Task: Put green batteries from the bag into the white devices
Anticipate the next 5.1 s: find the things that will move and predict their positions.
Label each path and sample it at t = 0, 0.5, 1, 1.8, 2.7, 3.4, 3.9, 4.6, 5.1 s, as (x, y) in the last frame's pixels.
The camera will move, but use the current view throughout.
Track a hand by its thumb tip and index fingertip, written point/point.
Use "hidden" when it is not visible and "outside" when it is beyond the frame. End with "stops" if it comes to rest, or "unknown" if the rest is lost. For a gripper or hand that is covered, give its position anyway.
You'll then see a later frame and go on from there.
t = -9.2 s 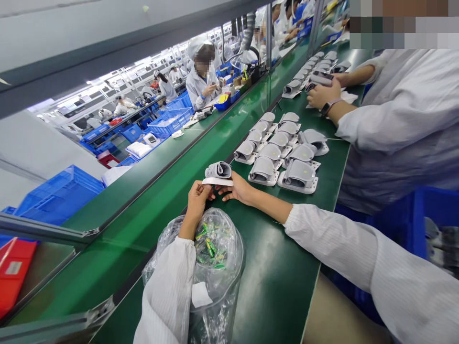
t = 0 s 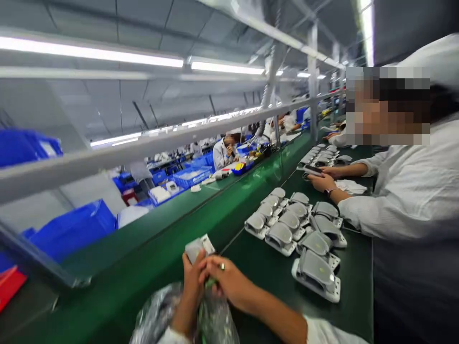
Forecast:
white device with gray cuff: (199, 250) (205, 247) (213, 251) (204, 259) (202, 257) (205, 257) (200, 258) stops
green battery: (222, 267) (234, 253) (234, 258) (223, 276) (227, 267) (227, 264) (223, 271) (221, 272) (255, 297)
left hand: (204, 246)/(197, 249) (202, 248)/(196, 251) (205, 253)/(198, 249) (190, 245)/(202, 250) (190, 248)/(199, 248) (193, 245)/(203, 244) (192, 249)/(199, 248) (187, 248)/(194, 246) (188, 248)/(195, 244)
right hand: (204, 260)/(199, 267) (216, 250)/(216, 248) (224, 246)/(224, 243) (214, 257)/(219, 260) (212, 265)/(215, 263) (210, 266)/(214, 264) (209, 273)/(212, 275) (219, 277)/(210, 267) (258, 295)/(241, 288)

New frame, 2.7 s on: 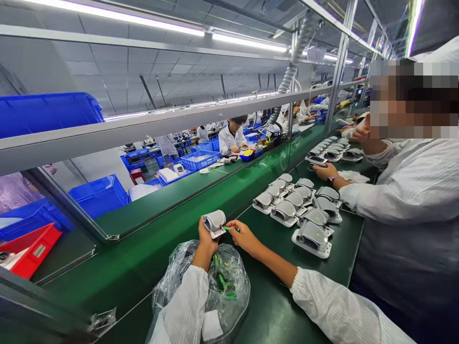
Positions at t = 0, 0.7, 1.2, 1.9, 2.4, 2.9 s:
green battery: (225, 228) (221, 231) (215, 232) (215, 232) (215, 230) hidden
green battery: (237, 229) (237, 227) (234, 232) (231, 234) (259, 253) hidden
right hand: (225, 227)/(227, 227) (224, 227)/(225, 227) (222, 233)/(224, 235) (229, 238)/(222, 230) (261, 251)/(247, 246) (262, 275)/(241, 267)

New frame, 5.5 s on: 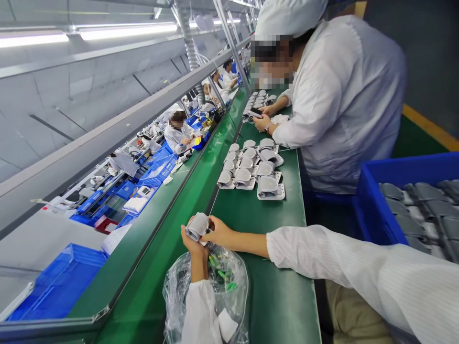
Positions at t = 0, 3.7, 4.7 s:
clear plastic battery bag: (214, 291) (231, 315) (228, 300)
left hand: (184, 223)/(194, 216) (174, 280)/(178, 271) (179, 273)/(176, 260)
right hand: (202, 240)/(202, 222) (243, 296)/(234, 299) (216, 320)/(209, 319)

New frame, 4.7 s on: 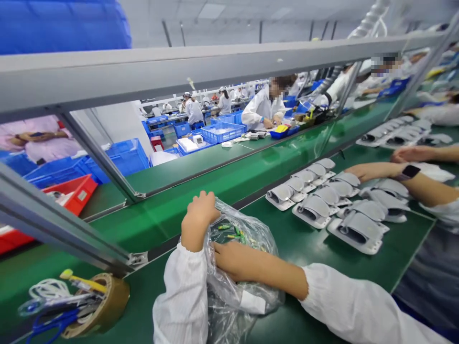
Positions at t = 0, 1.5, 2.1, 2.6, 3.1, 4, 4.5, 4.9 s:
clear plastic battery bag: (237, 263) (250, 257) stops
green battery: hidden (266, 199) (259, 196) (258, 200) (254, 203) (251, 197) (251, 200) (252, 201)
right hand: (221, 266)/(214, 260) (271, 190)/(264, 193) (259, 195)/(259, 196) (257, 196)/(258, 196) (258, 196)/(255, 197) (266, 196)/(260, 190) (263, 191)/(262, 189) (261, 193)/(257, 192)

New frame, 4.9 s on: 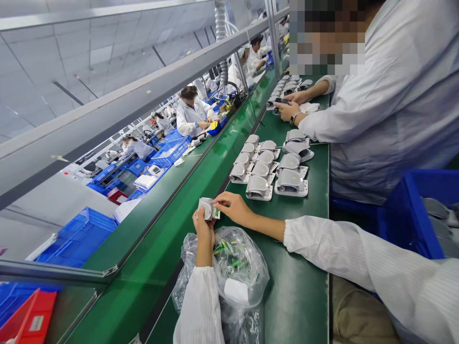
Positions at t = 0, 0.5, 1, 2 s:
right hand: (214, 205)/(212, 205) (213, 215)/(212, 213) (215, 217)/(213, 198) (217, 216)/(216, 202)

